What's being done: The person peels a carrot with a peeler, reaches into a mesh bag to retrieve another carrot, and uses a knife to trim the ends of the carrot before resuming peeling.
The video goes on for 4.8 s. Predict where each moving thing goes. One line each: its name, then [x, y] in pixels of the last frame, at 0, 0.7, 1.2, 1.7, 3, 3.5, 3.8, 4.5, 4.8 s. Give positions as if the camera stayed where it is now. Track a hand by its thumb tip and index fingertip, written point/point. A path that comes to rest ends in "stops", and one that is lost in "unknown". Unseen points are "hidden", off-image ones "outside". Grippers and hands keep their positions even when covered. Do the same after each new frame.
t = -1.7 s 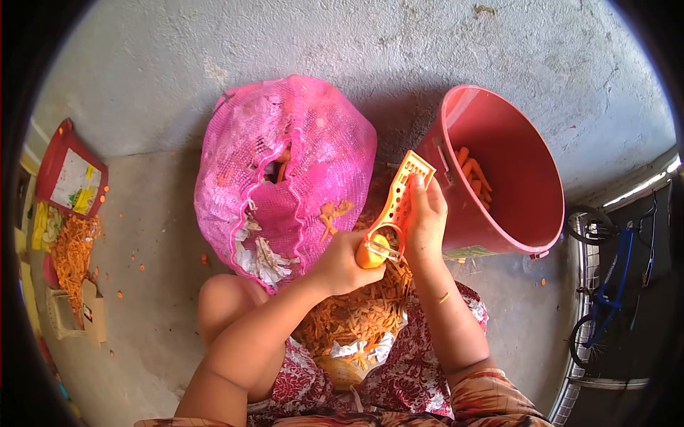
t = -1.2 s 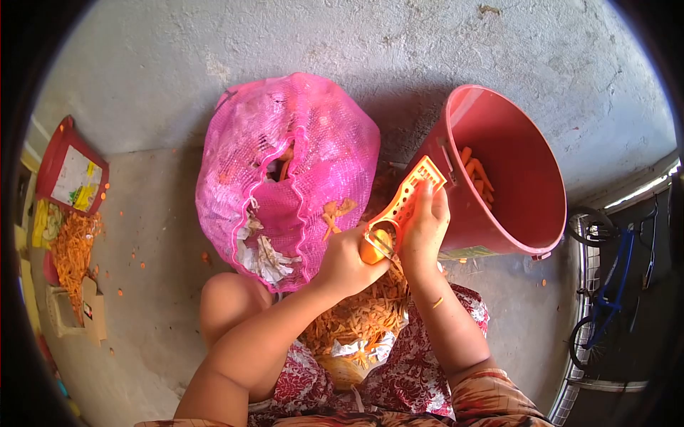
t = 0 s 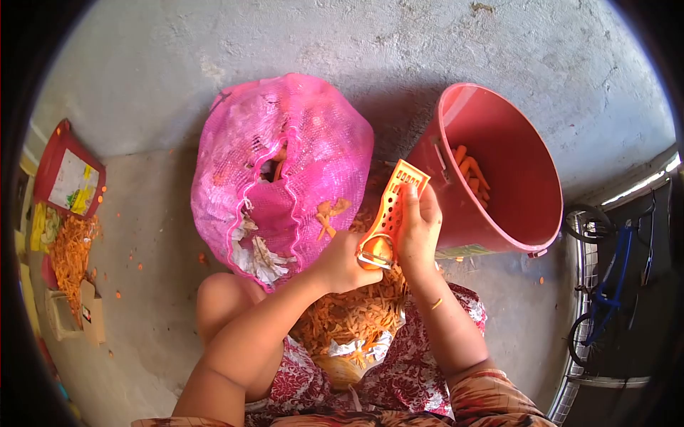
orange plastic peeler: [392, 212] [398, 187] [415, 190] [415, 194] [394, 195] [395, 192] [409, 206] [374, 260] [387, 270]
peeled carrot: [375, 253] [353, 253] [364, 251] [361, 246] [360, 247] [344, 236] [357, 308] [569, 161] hidden
left hand: [382, 268]/[380, 254] [367, 263]/[358, 253] [376, 269]/[369, 256] [375, 263]/[367, 253] [370, 260]/[365, 246] [358, 247]/[349, 238] [346, 324]/[354, 309] [515, 204]/[515, 110] [284, 171]/[282, 176]
right hand: [415, 181]/[403, 177] [418, 165]/[406, 162] [435, 163]/[423, 156] [430, 175]/[424, 166] [414, 172]/[403, 172] [417, 170]/[406, 168] [424, 180]/[413, 184] [379, 247]/[388, 242] [391, 259]/[400, 253]

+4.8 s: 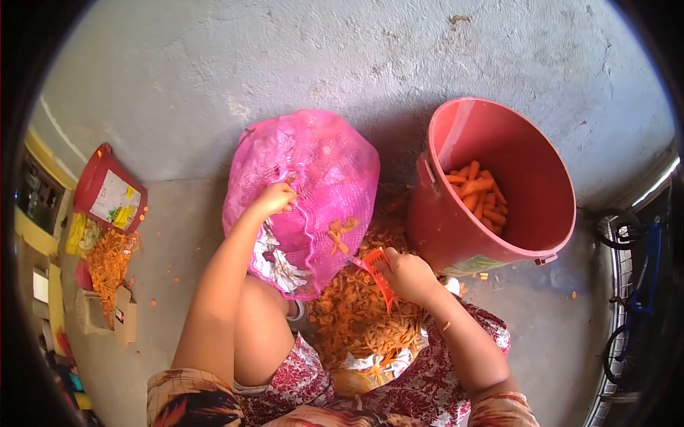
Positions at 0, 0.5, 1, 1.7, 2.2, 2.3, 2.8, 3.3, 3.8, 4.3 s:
orange plastic peeler: [378, 275] [384, 266] [372, 267] [377, 264] [374, 250] [379, 239] [398, 224] [382, 263] [372, 286] [365, 302]
thick carrot: hidden hidden hidden hidden [293, 230] [314, 241] [346, 233] [335, 226] [317, 228] [310, 253]
left hand: [297, 194]/[296, 198] [265, 200]/[255, 189] [293, 187]/[296, 173] [294, 186]/[288, 178] [284, 210]/[305, 216] [303, 218]/[324, 224] [342, 222]/[351, 217] [331, 223]/[324, 217] [309, 225]/[301, 229] [313, 251]/[299, 252]
right hand: [381, 265]/[391, 261] [386, 259]/[398, 256] [374, 260]/[387, 258] [379, 257]/[392, 253] [376, 231]/[377, 232] [382, 216]/[378, 218] [408, 203]/[399, 203] [381, 273]/[381, 267] [377, 279]/[381, 267] [365, 294]/[366, 298]

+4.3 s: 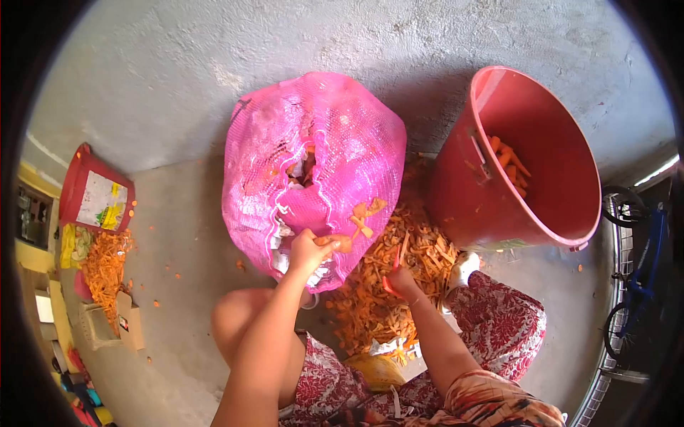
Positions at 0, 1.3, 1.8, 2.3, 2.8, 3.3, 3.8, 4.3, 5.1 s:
orange plastic peeler: [389, 286] [360, 263] [367, 256] [363, 261] [364, 259] [374, 247] [373, 240] [374, 233] [370, 230]
thick carrot: [333, 243] [318, 199] stops
pink-handled knife: [400, 257] [342, 208] [343, 207] [347, 207] [342, 211] [345, 210] [347, 207] [349, 204] [350, 203]
left hand: [337, 242]/[321, 244] [320, 214]/[301, 205] [319, 215]/[308, 198] [319, 218]/[307, 198] [317, 219]/[307, 198] [315, 222]/[308, 199] [318, 219]/[307, 199] [319, 219]/[307, 199] [313, 218]/[303, 196]
right hand: [388, 278]/[389, 281] [352, 231]/[365, 208] [347, 228]/[358, 223] [354, 227]/[363, 219] [343, 237]/[353, 235] [339, 223]/[353, 222] [336, 220]/[358, 225] stops

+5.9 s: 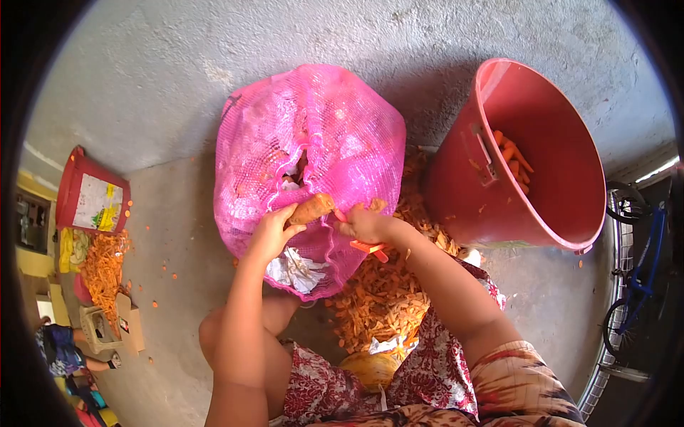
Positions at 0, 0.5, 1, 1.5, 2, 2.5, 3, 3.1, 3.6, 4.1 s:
orange plastic peeler: [367, 247] [367, 237] [381, 231] [426, 252] [431, 273] [442, 264] [432, 286] [430, 288] [422, 285] [438, 249]
thick carrot: [311, 209] [312, 209] [305, 207] [334, 211] [382, 211] [399, 219] [386, 217] [383, 218] [384, 220] [384, 246]
pink-handled knife: [341, 216] [341, 214] [358, 218] [397, 231] [413, 228] [436, 212] [407, 245] [406, 248] [404, 242] [439, 206]
left hand: [302, 228]/[295, 203] [300, 229]/[296, 205] [296, 227]/[291, 204] [313, 200]/[321, 193] [390, 224]/[391, 210] [403, 248]/[408, 225] [393, 250]/[385, 219] [388, 248]/[381, 222] [386, 246]/[377, 224] [385, 273]/[381, 252]
right hand: [336, 226]/[349, 228] [337, 225]/[349, 228] [345, 221]/[362, 235] [383, 226]/[393, 245] [408, 240]/[416, 238] [432, 227]/[441, 227] [410, 258]/[420, 252] [409, 262]/[419, 256] [408, 252]/[418, 251] [435, 218]/[444, 224]

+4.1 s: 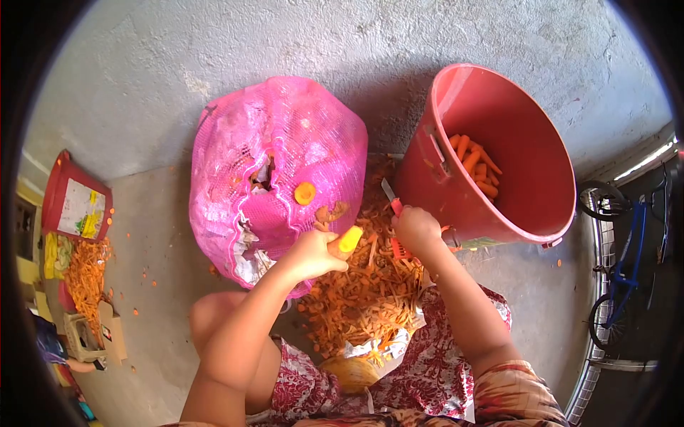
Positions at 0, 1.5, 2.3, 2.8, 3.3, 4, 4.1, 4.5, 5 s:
orange plastic peeler: [400, 248] [393, 315] [387, 299] [394, 313] [397, 195] [419, 174] [408, 177] [408, 176] [381, 197]
thick carrot: [344, 243] [342, 223] [339, 217] [340, 209] [350, 220] [376, 238] [372, 237] [375, 241] [369, 238]
pink-handled knife: [395, 205] [364, 278] stops
left hand: [345, 269]/[342, 250] [342, 223]/[352, 214] [328, 203]/[345, 205] [337, 203]/[350, 204] [341, 199]/[363, 215] [372, 211]/[391, 238] [364, 211]/[387, 236] [369, 216]/[388, 238] [361, 204]/[383, 225]
right hand: [395, 218]/[405, 223] [365, 324]/[389, 321] [360, 293]/[382, 296] [385, 323]/[397, 314] [401, 162]/[397, 162] [434, 145]/[437, 151] [425, 147]/[429, 150] [432, 146]/[437, 147] [394, 167]/[403, 164]

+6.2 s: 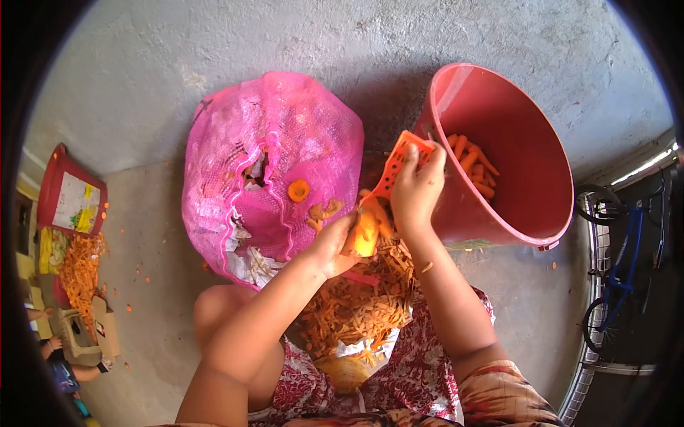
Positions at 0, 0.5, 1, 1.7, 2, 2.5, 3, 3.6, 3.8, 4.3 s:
orange plastic peeler: [393, 175] [374, 192] [401, 175] [366, 206] [362, 209] [393, 181] [383, 188] [368, 196] [389, 182] [410, 176]
thick carrot: [363, 232] [353, 226] [358, 229] [358, 243] [358, 244] [343, 217] [335, 212] stops
left hand: [356, 210]/[375, 218] [347, 204]/[370, 213] [352, 204]/[373, 218] [357, 204]/[380, 206] [357, 208]/[378, 207] [326, 190]/[359, 205] [318, 186]/[337, 191] [318, 190]/[337, 195] [309, 191]/[328, 192] [309, 186]/[330, 185]
right hand: [416, 146]/[426, 144] [393, 159]/[398, 155] [422, 144]/[424, 143] [375, 167]/[375, 163] [374, 171]/[376, 167] [418, 151]/[416, 155] [404, 155]/[403, 158] [392, 162]/[394, 161] [413, 154]/[413, 156] [437, 147]/[433, 150]

